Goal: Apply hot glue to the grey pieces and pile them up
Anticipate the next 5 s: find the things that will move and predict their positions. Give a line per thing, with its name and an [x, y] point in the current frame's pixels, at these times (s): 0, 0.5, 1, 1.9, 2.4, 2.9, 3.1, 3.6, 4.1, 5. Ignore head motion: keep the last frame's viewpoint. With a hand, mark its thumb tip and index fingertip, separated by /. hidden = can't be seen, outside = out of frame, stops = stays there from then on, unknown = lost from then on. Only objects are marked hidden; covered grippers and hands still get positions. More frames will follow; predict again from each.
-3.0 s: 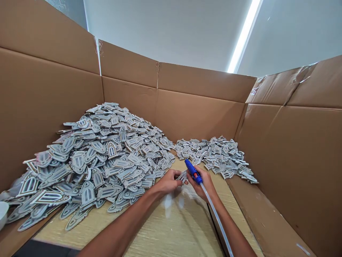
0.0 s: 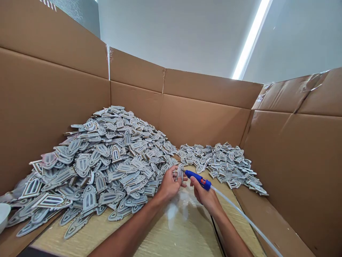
blue hot glue gun: [199, 179] [197, 180] [197, 180] [219, 174] [204, 178] [200, 179] stops
left hand: [190, 177]/[181, 170] [188, 177]/[182, 170] [189, 177]/[181, 169] [187, 173]/[180, 172] [182, 170]/[179, 172] [185, 174]/[183, 176] [185, 174]/[183, 176] [184, 174]/[182, 176] [183, 173]/[181, 176] [180, 174]/[179, 176]
right hand: [192, 178]/[191, 187] [189, 178]/[189, 186] [188, 178]/[187, 186] [212, 168]/[207, 177] [202, 173]/[194, 181] [195, 176]/[190, 184] [195, 176]/[191, 184] [193, 178]/[191, 185] [192, 178]/[193, 189] [192, 177]/[195, 181]

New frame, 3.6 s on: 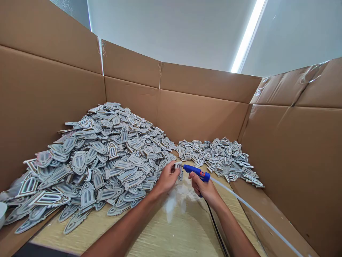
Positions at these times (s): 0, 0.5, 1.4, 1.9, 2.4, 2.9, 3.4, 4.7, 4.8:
blue hot glue gun: [197, 173] [196, 173] [198, 172] [204, 169] [205, 170] [204, 170] [203, 170] [229, 174] [231, 174]
grey arch-shaped piece: [179, 171] [179, 172] [177, 172] [177, 173] [167, 181] [120, 132] hidden hidden hidden
left hand: [181, 169]/[180, 171] [181, 168]/[179, 171] [178, 169]/[177, 171] [178, 174]/[177, 175] [169, 179]/[164, 182] [123, 131]/[117, 130] [176, 179]/[177, 178] [182, 179]/[182, 185] [182, 179]/[183, 181]
right hand: [190, 172]/[189, 179] [189, 173]/[191, 183] [190, 172]/[192, 176] [196, 168]/[198, 173] [197, 167]/[200, 176] [195, 167]/[196, 177] [195, 167]/[198, 178] [229, 180]/[232, 176] [230, 181]/[235, 177]

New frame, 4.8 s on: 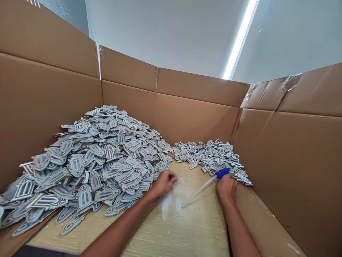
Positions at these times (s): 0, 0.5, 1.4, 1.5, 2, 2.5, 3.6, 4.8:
blue hot glue gun: [223, 173] [226, 173] [209, 167] [207, 166] [197, 170] [191, 173] [194, 171] [185, 175]
grey arch-shaped piece: hidden hidden [189, 167] [188, 168] [182, 169] [178, 171] [177, 169] [170, 165]
left hand: [177, 179]/[178, 181] [178, 178]/[177, 179] [183, 174]/[180, 177] [183, 174]/[179, 177] [177, 174]/[175, 177] [182, 174]/[180, 177] [181, 170]/[178, 173] [177, 170]/[172, 166]
right hand: [222, 180]/[226, 177] [222, 178]/[230, 177] [196, 166]/[200, 169] [194, 167]/[197, 169] [184, 170]/[187, 171] [180, 176]/[183, 174] [180, 172]/[182, 175] [177, 174]/[175, 178]

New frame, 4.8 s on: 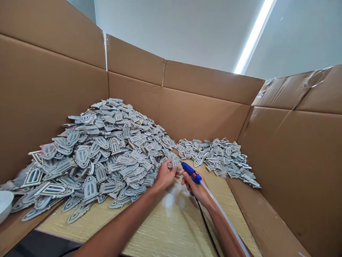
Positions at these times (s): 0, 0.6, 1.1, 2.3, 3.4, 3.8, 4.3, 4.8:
right hand: [183, 172]/[180, 176] [183, 173]/[183, 180] [183, 173]/[183, 179] [178, 177]/[181, 178] [179, 177]/[179, 177] stops

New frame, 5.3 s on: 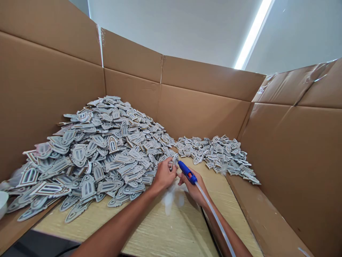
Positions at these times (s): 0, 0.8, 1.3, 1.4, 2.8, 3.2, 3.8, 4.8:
blue hot glue gun: [188, 173] [189, 171] [191, 171] [192, 171] [190, 171] [188, 171] [191, 171] [203, 164]
grey arch-shaped piece: [174, 161] [175, 161] [176, 161] [176, 161] [172, 164] [174, 166] [175, 167] [177, 191]
left hand: [177, 167]/[177, 163] [182, 164]/[176, 161] [182, 165]/[178, 161] [183, 164]/[178, 162] [174, 162]/[173, 164] [177, 163]/[174, 166] [179, 163]/[177, 166] [178, 190]/[179, 190]
right hand: [179, 173]/[179, 174] [181, 171]/[180, 174] [183, 170]/[182, 177] [183, 170]/[182, 176] [183, 172]/[190, 169] [182, 174]/[187, 169] [184, 172]/[188, 168] [195, 162]/[201, 159]

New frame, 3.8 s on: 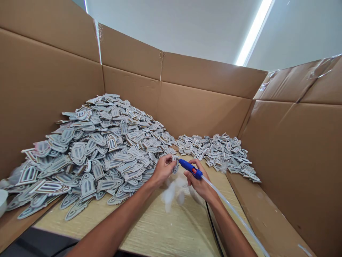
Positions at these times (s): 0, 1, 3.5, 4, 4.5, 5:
blue hot glue gun: [191, 168] [203, 162] [225, 166] [223, 164] [214, 165] [205, 167]
grey arch-shaped piece: [175, 165] [177, 189] hidden hidden hidden hidden
left hand: [179, 161]/[176, 163] [178, 188]/[179, 188] unknown
right hand: [184, 170]/[188, 166] [195, 160]/[201, 157] [216, 161]/[216, 162] [215, 161]/[215, 160] unknown

